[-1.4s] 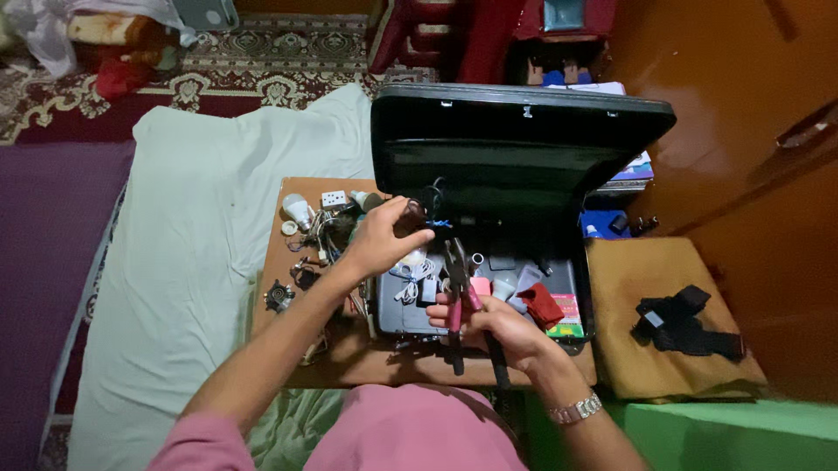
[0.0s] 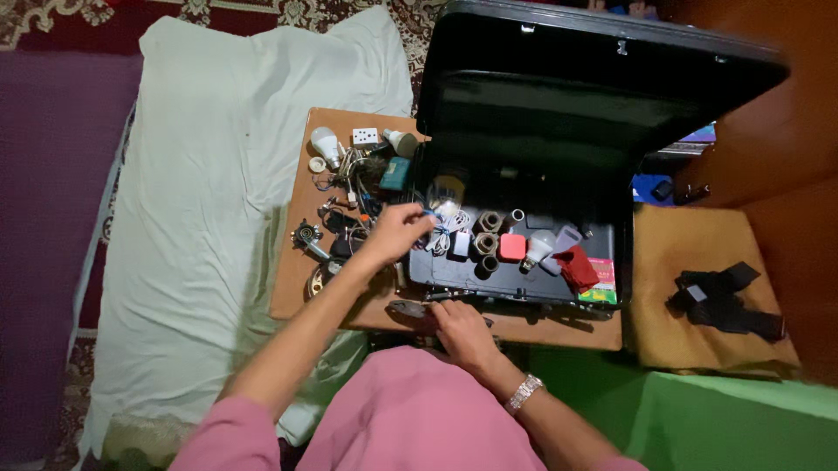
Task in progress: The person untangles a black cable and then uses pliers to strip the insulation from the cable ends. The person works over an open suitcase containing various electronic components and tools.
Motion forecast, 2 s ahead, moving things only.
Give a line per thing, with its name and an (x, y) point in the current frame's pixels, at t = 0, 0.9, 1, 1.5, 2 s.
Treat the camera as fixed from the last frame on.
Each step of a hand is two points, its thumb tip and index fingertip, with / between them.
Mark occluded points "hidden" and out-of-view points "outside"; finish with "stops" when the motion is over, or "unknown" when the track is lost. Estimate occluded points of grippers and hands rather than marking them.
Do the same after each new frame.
pliers with red handles: (422, 310) (420, 302) (417, 300) (411, 303) (379, 276)
left hand: (433, 219)/(427, 226) (338, 215)/(342, 213) (335, 214)/(339, 212) (314, 213)/(318, 211) (313, 214)/(317, 213)
right hand: (441, 330)/(435, 307) (431, 318)/(434, 301) (435, 318)/(433, 300) (427, 312)/(428, 303) (383, 278)/(382, 271)

